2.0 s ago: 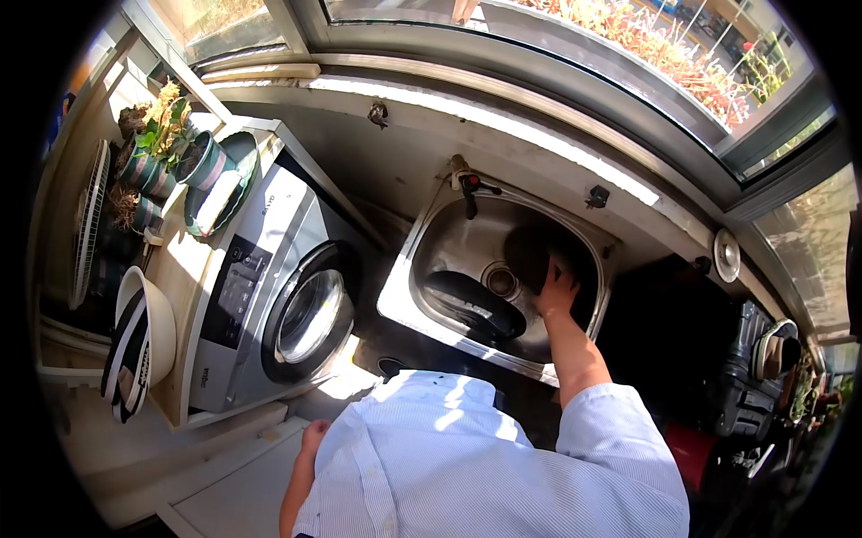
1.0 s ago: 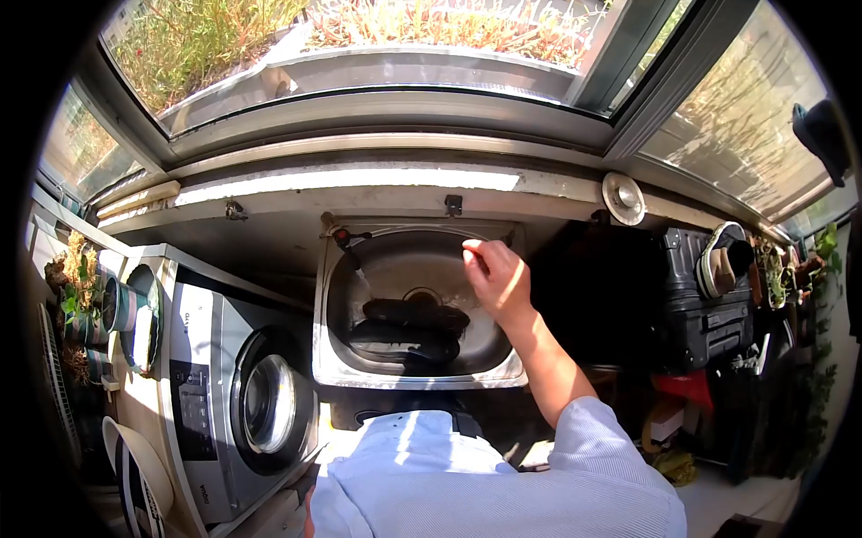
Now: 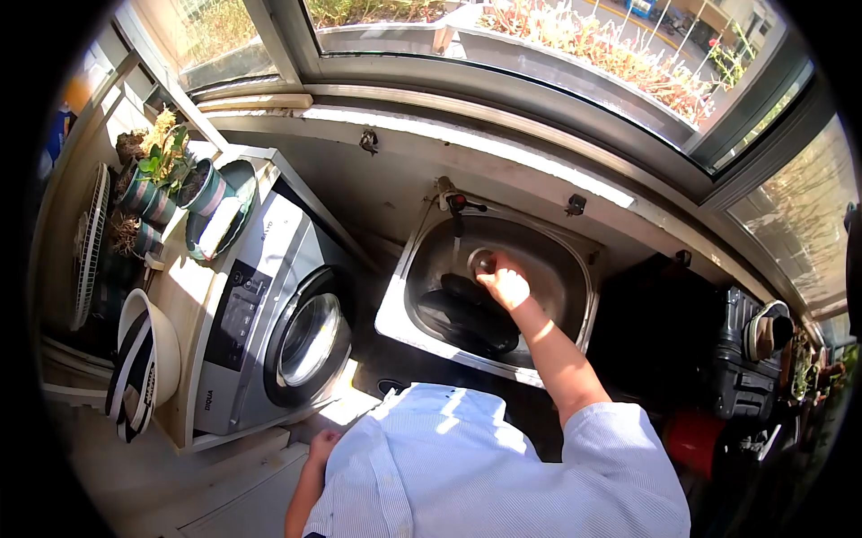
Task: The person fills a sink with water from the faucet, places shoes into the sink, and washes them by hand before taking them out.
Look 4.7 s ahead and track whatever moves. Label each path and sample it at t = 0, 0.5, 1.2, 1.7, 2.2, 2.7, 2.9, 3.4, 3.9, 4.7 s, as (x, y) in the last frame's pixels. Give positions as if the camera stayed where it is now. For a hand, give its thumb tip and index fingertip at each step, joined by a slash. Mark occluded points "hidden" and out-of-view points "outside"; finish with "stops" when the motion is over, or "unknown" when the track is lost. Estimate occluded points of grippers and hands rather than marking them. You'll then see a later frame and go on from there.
black shoe: (478, 305) (478, 305) (478, 305) (478, 305) (478, 305) (471, 299) (491, 266) (502, 262) stops
black shoe: (461, 323) (461, 323) (461, 323) (461, 323) (461, 323) (461, 323) (461, 323) (457, 314) (497, 317) (494, 309)
round metal drain stopper: (483, 264) (486, 275) (488, 289) stops
left hand: (339, 434)/(336, 434) (354, 483)/(353, 484) (339, 465)/(334, 464) (340, 462)/(335, 459) (337, 459)/(333, 457) (339, 443)/(335, 442) (337, 442)/(334, 441) (345, 462)/(339, 460) stops
right hand: (481, 271)/(495, 258) (467, 265)/(471, 249) (491, 298)/(496, 280) (492, 299)/(494, 285) (490, 298)/(490, 286) (481, 321)/(490, 292) (491, 285)/(505, 253) (464, 336)/(474, 297) (515, 340)/(517, 302) (506, 305)/(508, 302)

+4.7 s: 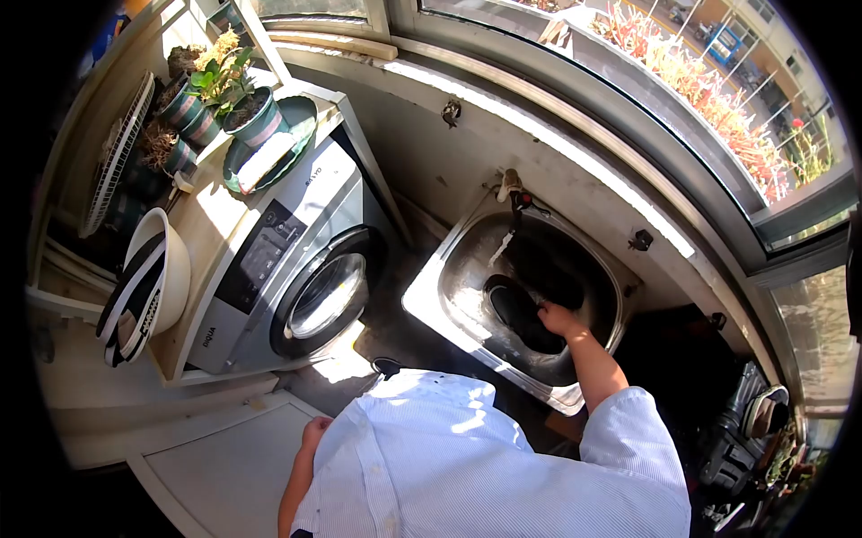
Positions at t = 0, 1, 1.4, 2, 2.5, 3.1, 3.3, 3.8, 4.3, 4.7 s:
black shoe: (545, 269) (543, 272) (540, 271) (551, 294) (546, 288) stops
left hand: (331, 422)/(328, 421) (331, 425)/(325, 422) (332, 423)/(328, 421) (336, 420)/(331, 417) (334, 417)/(332, 416) (284, 378)/(283, 379) (248, 328)/(248, 328) (223, 197)/(220, 199) (218, 203)/(217, 207) (216, 207)/(214, 206)
right hand: (536, 313)/(537, 310) (544, 288)/(559, 263) (548, 292)/(557, 272) (570, 299)/(570, 301) (560, 301)/(565, 288) (533, 329)/(534, 317) (532, 329)/(533, 316) (598, 385)/(600, 377) (763, 415)/(765, 424) (763, 454)/(765, 457)

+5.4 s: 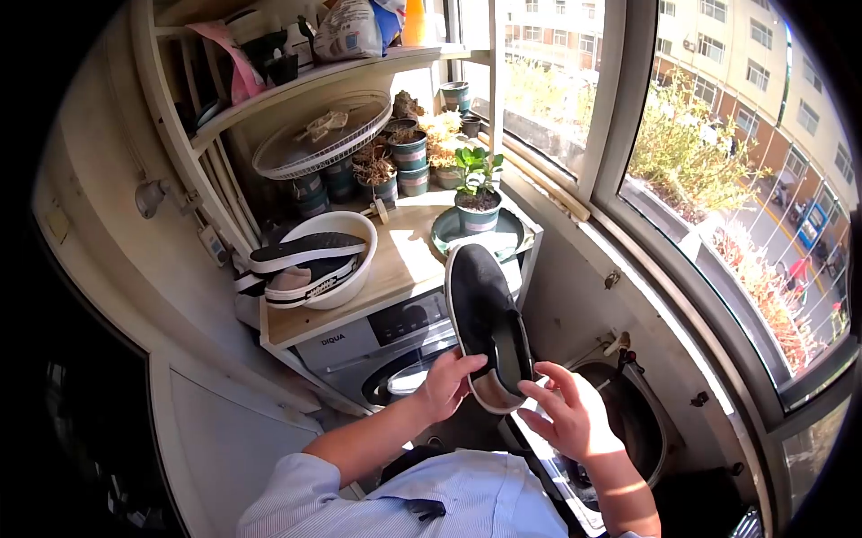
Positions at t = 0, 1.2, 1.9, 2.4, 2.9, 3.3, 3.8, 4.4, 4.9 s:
black shoe: (608, 432) (608, 432) (608, 432) (608, 432) (608, 432) (608, 432) (608, 432) (595, 418) (586, 418)
black slip-on sneaker with white sole and blue insole: (486, 324) (395, 240) stops
left hand: (482, 355)/(491, 348) (413, 285)/(403, 250) (453, 275)/(446, 278) unknown
right hand: (528, 410)/(533, 386) (596, 467)/(594, 465) (591, 489)/(596, 487) unknown

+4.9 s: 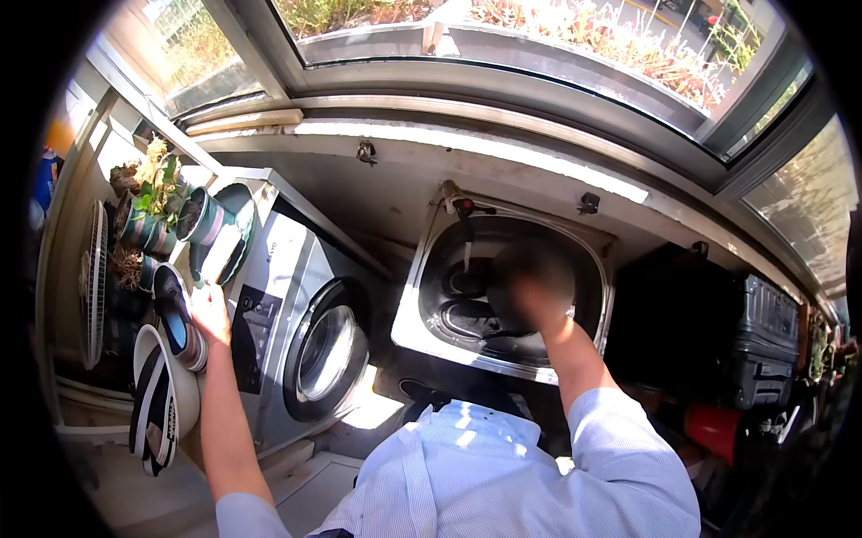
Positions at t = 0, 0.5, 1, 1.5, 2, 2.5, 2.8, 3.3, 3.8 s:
black shoe: (490, 278) (517, 283) (523, 287) (536, 297) (553, 295) stops
black shoe: (482, 320) (482, 320) (482, 320) (482, 320) (492, 304) (498, 321) (492, 312) (487, 308) (476, 319)
right hand: (521, 296)/(517, 278) (541, 281)/(541, 280) (534, 309)/(543, 282) (539, 336)/(564, 298) (497, 335)/(499, 325) (520, 317)/(514, 320) (506, 323)/(514, 303) (504, 342)/(498, 303) (487, 333)/(476, 308)

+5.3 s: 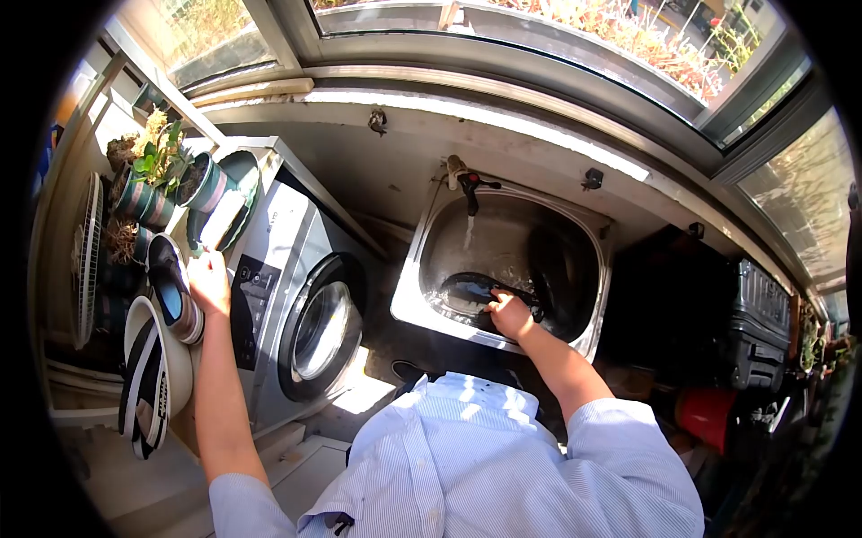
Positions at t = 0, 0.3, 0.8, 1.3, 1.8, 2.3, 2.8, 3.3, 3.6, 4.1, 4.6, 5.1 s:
right hand: (492, 313)/(486, 309) (515, 305)/(512, 300) (520, 300)/(518, 293) (514, 326)/(519, 301) (515, 328)/(517, 305) (514, 328)/(518, 304) (513, 325)/(518, 302) (513, 325)/(519, 301) (513, 325)/(520, 300) (516, 323)/(522, 300) (515, 325)/(521, 299) (511, 306)/(513, 289)

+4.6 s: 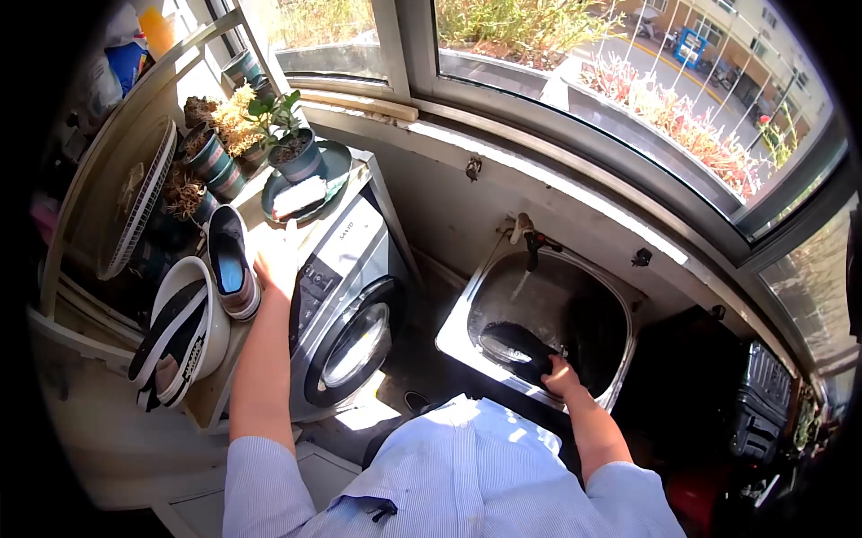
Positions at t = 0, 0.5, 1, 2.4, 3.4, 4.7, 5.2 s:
black shoe: (521, 354) (523, 352) (525, 346) (525, 346) (524, 326) (520, 318) (526, 300)
right hand: (544, 377)/(553, 355) (546, 359)/(549, 344) (543, 246)/(550, 237) (539, 240)/(547, 227) (512, 349)/(528, 314) (519, 343)/(524, 307) (528, 335)/(541, 294)

